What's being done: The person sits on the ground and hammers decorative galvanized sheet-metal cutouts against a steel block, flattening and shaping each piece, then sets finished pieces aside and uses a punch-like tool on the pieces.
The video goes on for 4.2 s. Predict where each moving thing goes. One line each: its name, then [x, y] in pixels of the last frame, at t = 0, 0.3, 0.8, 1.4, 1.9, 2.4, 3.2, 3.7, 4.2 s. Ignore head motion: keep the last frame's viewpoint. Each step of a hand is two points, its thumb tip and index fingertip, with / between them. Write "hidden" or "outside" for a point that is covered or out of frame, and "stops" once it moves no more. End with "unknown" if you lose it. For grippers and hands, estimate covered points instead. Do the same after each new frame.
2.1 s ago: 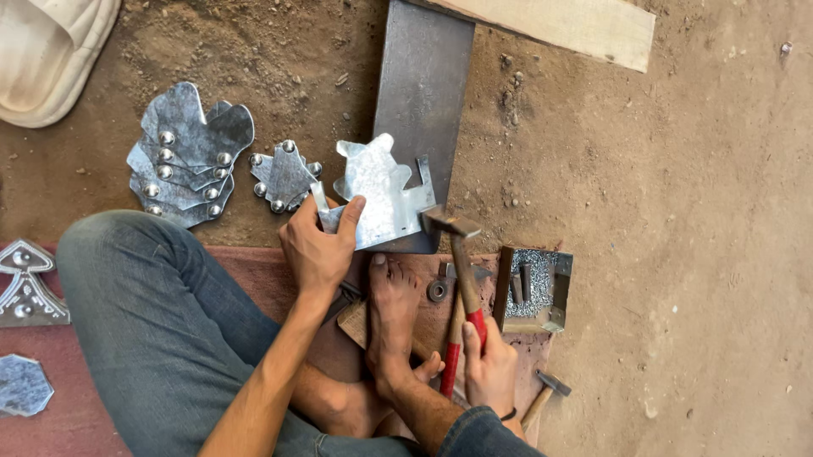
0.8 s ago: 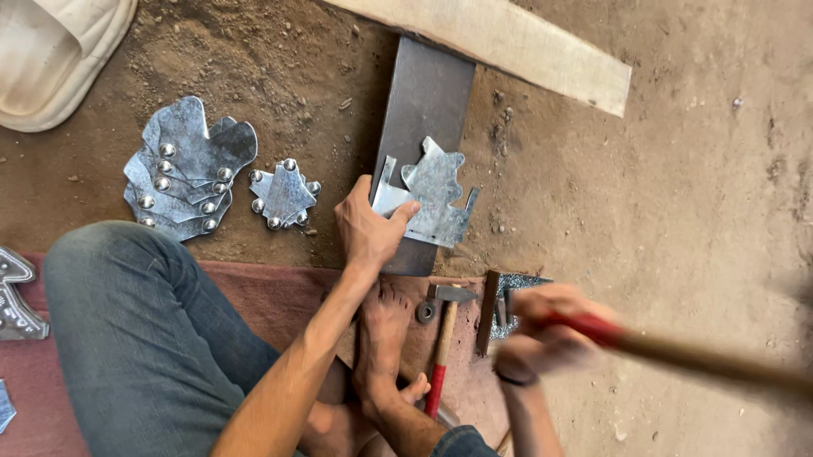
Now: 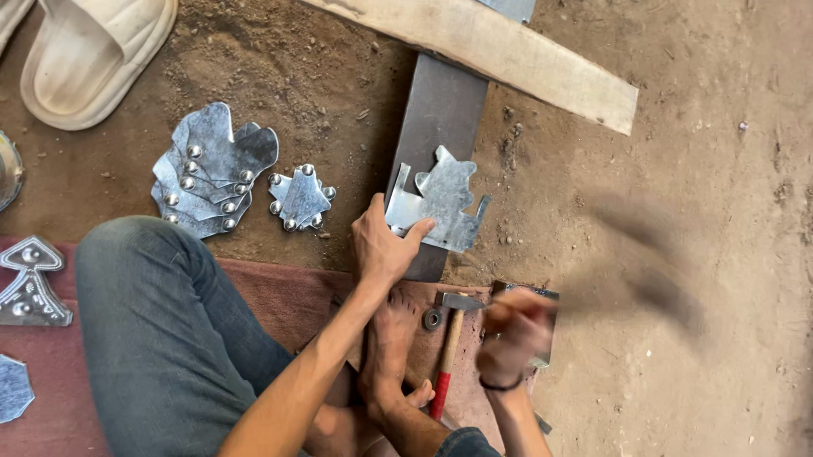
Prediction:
large red-handled hammer: [591, 289] [701, 372] [457, 257] [553, 280] [479, 231] [542, 386] [570, 319] [487, 231] [495, 226]
left hand: [434, 221]/[392, 210] [432, 219]/[391, 211] [436, 221]/[391, 214] [434, 223]/[394, 217] [434, 221]/[394, 213] [428, 194]/[419, 184] [432, 225]/[409, 198] [429, 224]/[407, 199] [440, 197]/[395, 178]
right hand: [533, 317]/[503, 314] [605, 344]/[567, 336] [476, 299]/[474, 307] [495, 316]/[478, 315] [476, 276]/[473, 288] [486, 355]/[477, 353] [517, 334]/[499, 327] [495, 275]/[488, 284] [503, 270]/[489, 281]

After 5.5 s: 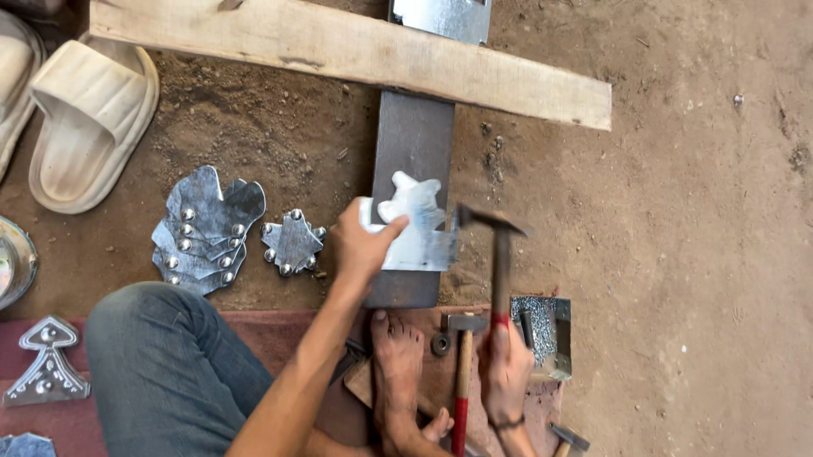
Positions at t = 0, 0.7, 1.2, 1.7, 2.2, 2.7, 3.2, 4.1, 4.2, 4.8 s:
large red-handled hammer: [500, 286] [467, 359] [460, 355] [453, 354] [450, 358] [481, 343] [519, 298] [472, 228] [572, 240] [474, 248]
galvanized cutout plate with two prongs: [412, 228] [210, 230] [199, 233] stops
galvanized cutout plate with two prongs: [442, 14] [442, 14] [442, 14] outside outside [400, 216] [391, 231] stops
left hand: [404, 222]/[380, 213] [198, 223]/[179, 210] [195, 215]/[140, 176] [450, 3]/outside [434, 17]/outside [399, 197]/[389, 163] [385, 226]/[352, 217] [389, 227]/[357, 222] stops
right hand: [505, 325]/[487, 345] [479, 387]/[455, 410] [460, 385]/[449, 389] [378, 323]/[380, 311] [431, 361]/[423, 372] [479, 380]/[471, 377] [492, 315]/[488, 314] [483, 282]/[480, 284] [528, 309]/[502, 300] [492, 297]/[486, 305]

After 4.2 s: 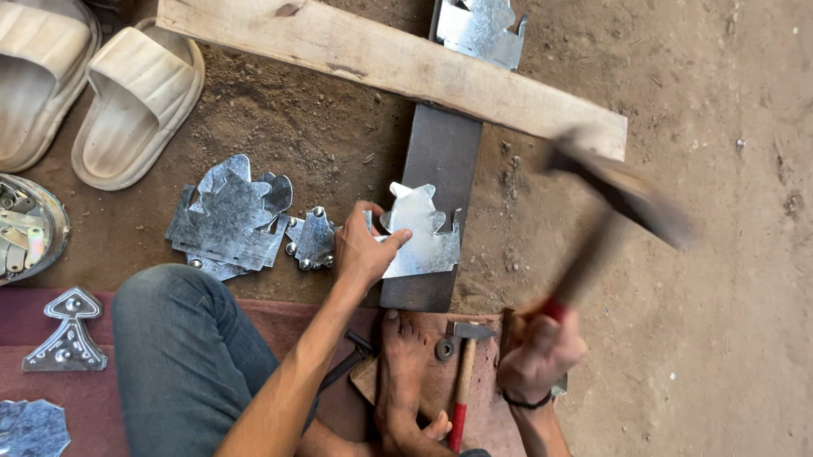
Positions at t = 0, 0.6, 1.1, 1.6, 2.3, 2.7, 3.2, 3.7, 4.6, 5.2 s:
large red-handled hammer: [587, 260] [489, 260] [638, 321] [500, 302] [566, 333] [492, 273] [527, 351] [464, 302] outside [476, 283]
galvanized cutout plate with two prongs: [415, 235] [416, 237] [416, 237] [412, 244] [408, 244] [407, 244] [391, 250] [391, 249] [434, 234] [441, 230]
left hand: [408, 234]/[377, 218] [409, 233]/[379, 221] [410, 232]/[378, 221] [405, 246]/[372, 240] [403, 244]/[371, 238] [404, 244]/[371, 236] [389, 252]/[354, 244] [386, 252]/[352, 244] [427, 255]/[408, 242] [432, 252]/[411, 240]
right hand: [541, 322]/[515, 311] [504, 308]/[495, 316] [545, 346]/[517, 351] [517, 353]/[504, 348] [528, 354]/[514, 352] [502, 309]/[506, 322] [516, 385]/[502, 386] [490, 349]/[485, 356] [653, 440]/[627, 390] [500, 331]/[493, 334]

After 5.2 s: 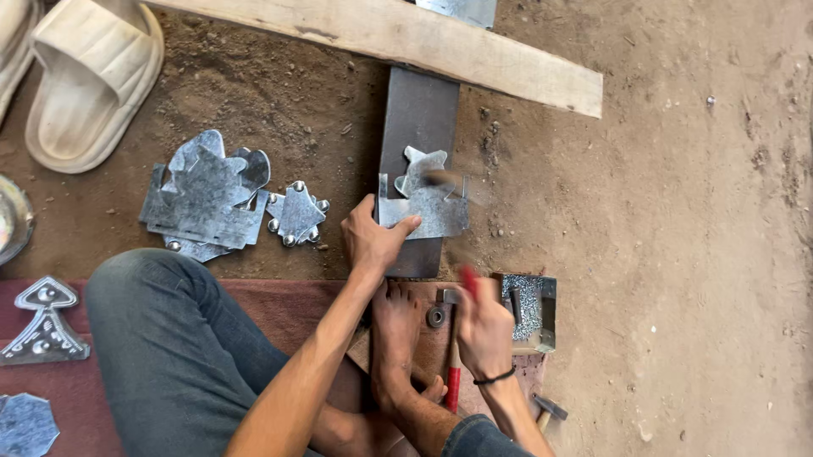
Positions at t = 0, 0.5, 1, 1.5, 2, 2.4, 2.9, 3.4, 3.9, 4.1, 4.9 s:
large red-handled hammer: [462, 245] [475, 244] [578, 296] [434, 230] [534, 338] [510, 342] [524, 272] [488, 220] [529, 212] [470, 211] [507, 260]
galvanized cutout plate with two prongs: [424, 199] [426, 197] [428, 197] [431, 197] [427, 199] [427, 199] [427, 200] [428, 200] [427, 201] [427, 201] [216, 201]
left hand: [417, 221]/[395, 210] [422, 219]/[396, 206] [422, 219]/[400, 205] [422, 217]/[396, 197] [419, 196]/[405, 190] [412, 195]/[396, 186] [422, 213]/[398, 191] [425, 189]/[398, 172] [423, 190]/[400, 174] [422, 192]/[395, 177] [199, 188]/[153, 150]
right hand: [489, 289]/[482, 294] [480, 300]/[480, 302] [505, 326]/[486, 318] [455, 283]/[459, 284] [509, 359]/[493, 353] [497, 353]/[487, 354] [506, 300]/[495, 309] [484, 259]/[478, 268] [507, 254]/[496, 260] [501, 253]/[486, 265] [503, 302]/[481, 319]

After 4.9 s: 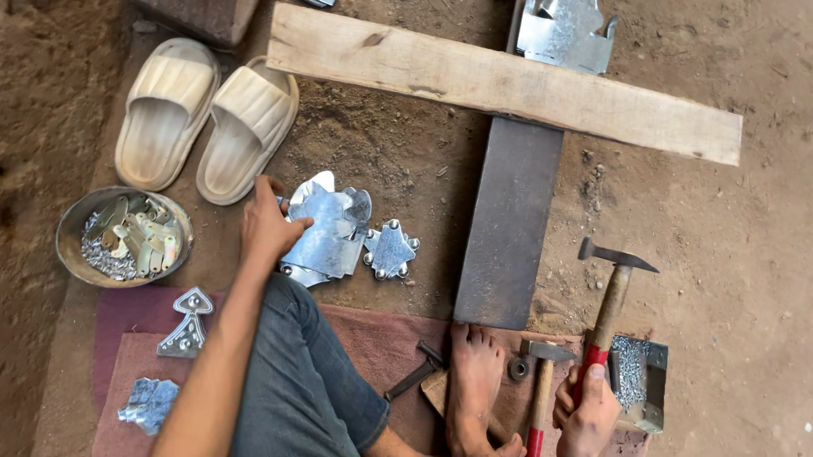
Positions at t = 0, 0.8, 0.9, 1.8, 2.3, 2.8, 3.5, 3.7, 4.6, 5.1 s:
large red-handled hammer: [607, 320] [577, 376] [583, 378] outside outside [679, 404] [743, 370] [557, 316] [722, 362] [532, 274]
galvanized cutout plate with two prongs: [564, 33] [558, 34] [559, 30] [494, 250] [485, 260] [485, 262] [487, 261] [487, 261] [486, 265] [481, 266]
left hand: [311, 220]/[280, 188] [558, 32]/outside [561, 29]/outside [486, 253]/[447, 219] [476, 267]/[441, 264] [475, 268]/[442, 268] [476, 268]/[441, 269] [476, 266]/[442, 267] [476, 273]/[443, 275] [471, 270]/[441, 270]
right hand: [600, 367]/[571, 381] [560, 415]/[538, 423] unknown

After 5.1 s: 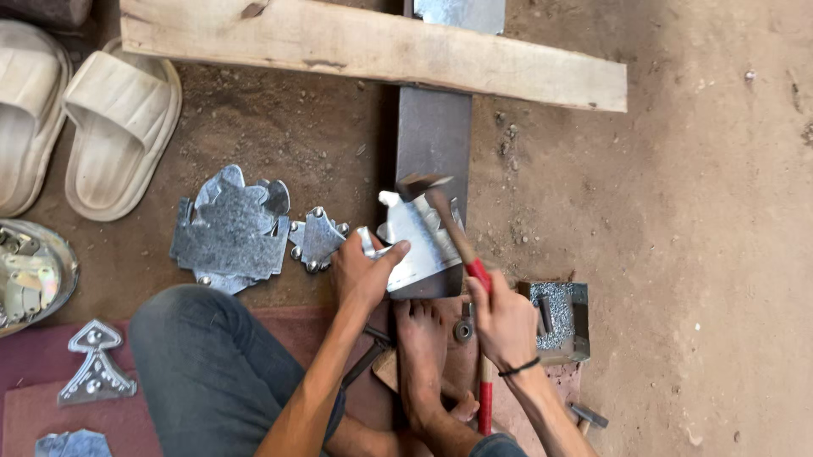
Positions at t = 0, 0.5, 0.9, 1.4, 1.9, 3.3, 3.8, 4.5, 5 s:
large red-handled hammer: [460, 241] [536, 324] [581, 331] [491, 265] [529, 295] [479, 253] [548, 262] [500, 273] [569, 334]
galvanized cutout plate with two prongs: [413, 241] [401, 250] [404, 251] [403, 248] [404, 247] [446, 233] stops
left hand: [404, 247]/[374, 252] [391, 258]/[362, 272] [392, 259]/[361, 272] [392, 259]/[362, 271] [393, 258]/[363, 271] [437, 250]/[418, 243] stops
right hand: [491, 283]/[496, 285] [523, 350]/[522, 339] [537, 345]/[528, 341] [520, 313]/[518, 312] [527, 348]/[521, 351] [516, 293]/[518, 299] [542, 329]/[534, 327] [510, 326]/[511, 326] [524, 358]/[517, 348]

